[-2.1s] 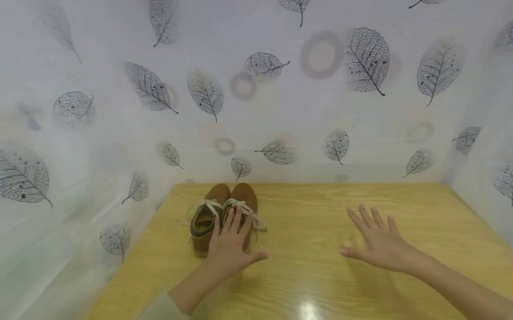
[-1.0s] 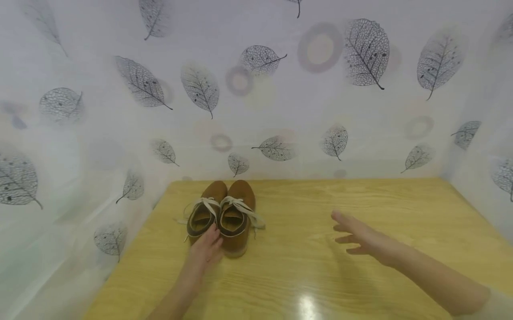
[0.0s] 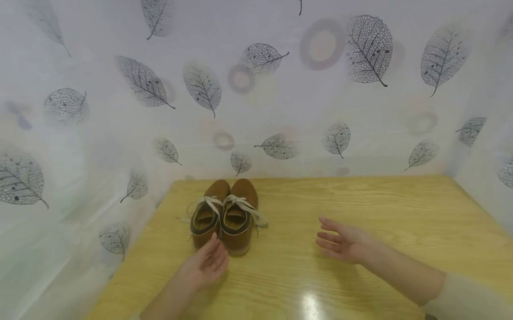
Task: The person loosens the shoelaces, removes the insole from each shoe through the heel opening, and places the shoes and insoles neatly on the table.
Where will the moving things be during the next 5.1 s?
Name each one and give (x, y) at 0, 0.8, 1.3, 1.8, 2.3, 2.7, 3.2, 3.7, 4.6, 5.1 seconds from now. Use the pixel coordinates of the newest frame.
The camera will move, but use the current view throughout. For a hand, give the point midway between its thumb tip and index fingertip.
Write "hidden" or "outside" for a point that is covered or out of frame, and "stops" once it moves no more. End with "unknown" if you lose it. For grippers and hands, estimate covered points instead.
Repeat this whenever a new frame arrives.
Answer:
brown lace-up shoe: (240, 216) (240, 216) (240, 216) (240, 216) (241, 216) (243, 215) (250, 216) (256, 218) (270, 221) (277, 224)
cream shoelace: (241, 203) (241, 203) (241, 203) (241, 203) (241, 203) (241, 203) (248, 203) (253, 204) (265, 206) (272, 209)
left hand: (217, 237) (221, 234) (222, 227) (225, 226) (225, 226) (231, 223) (236, 227) (245, 229) (259, 233) (267, 238)
right hand: (320, 223) (287, 230) (270, 229) (254, 224) (243, 222) (246, 224) (254, 228) (261, 228) (277, 232) (285, 235)

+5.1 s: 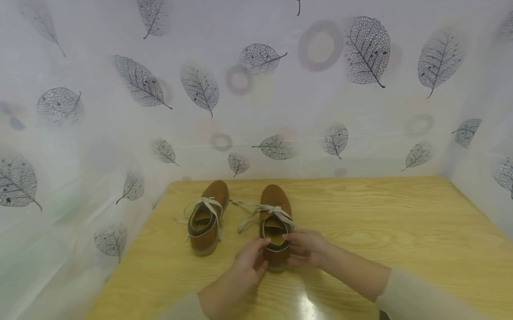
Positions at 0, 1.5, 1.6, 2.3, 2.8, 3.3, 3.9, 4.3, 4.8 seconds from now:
brown lace-up shoe: (276, 226) (296, 232) (296, 232) (305, 234) (307, 235) stops
cream shoelace: (270, 210) (288, 219) (288, 219) (294, 221) (296, 221) (302, 221) (309, 221) (302, 220) (300, 222)
left hand: (265, 239) (293, 251) (296, 252) (317, 255) (301, 235) (304, 224) (311, 225) (302, 225) unknown
right hand: (283, 236) (314, 247) (317, 249) (337, 249) stops

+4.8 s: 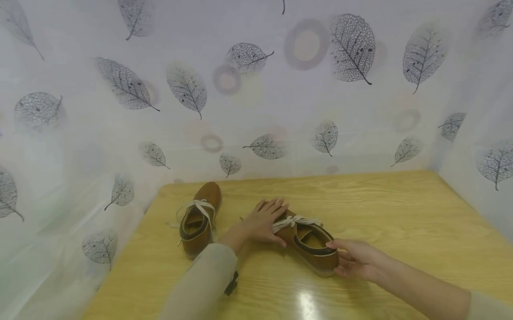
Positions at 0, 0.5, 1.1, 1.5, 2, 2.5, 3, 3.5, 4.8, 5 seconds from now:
brown lace-up shoe: (298, 236) (297, 238) (295, 242) (295, 244) stops
cream shoelace: (292, 221) (290, 226) (292, 233) (293, 237) (290, 239) (278, 241) stops
right hand: (329, 245) (331, 239) (335, 232) (337, 234) (338, 236) stops

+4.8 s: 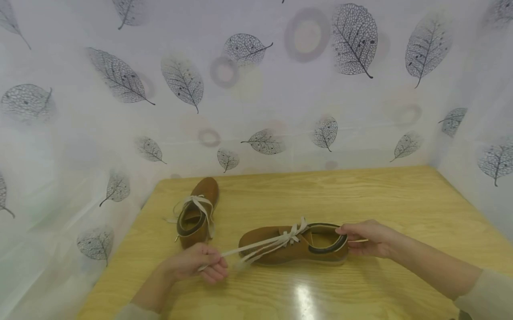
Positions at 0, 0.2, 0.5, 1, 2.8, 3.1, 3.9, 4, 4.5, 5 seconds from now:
left hand: (222, 265) (216, 267) (206, 270) (186, 272) unknown

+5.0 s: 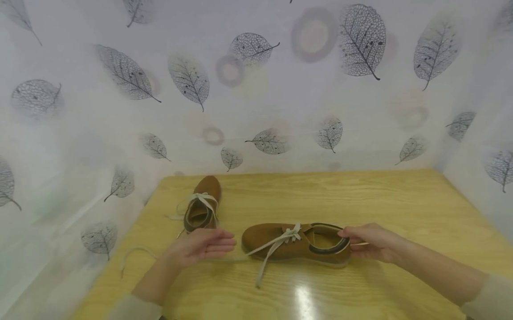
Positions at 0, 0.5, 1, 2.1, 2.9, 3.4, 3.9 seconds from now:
left hand: (227, 234) (252, 226) (271, 218) (302, 229) (296, 203) (277, 195) (256, 191)

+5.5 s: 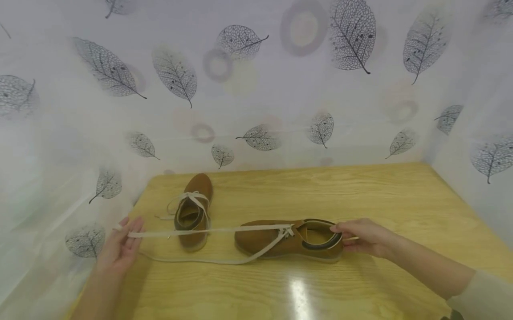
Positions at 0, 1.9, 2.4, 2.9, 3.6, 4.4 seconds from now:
cream shoelace: (232, 231) (238, 244) stops
left hand: (127, 219) (159, 260) (190, 242) (216, 238) (250, 234) (284, 231)

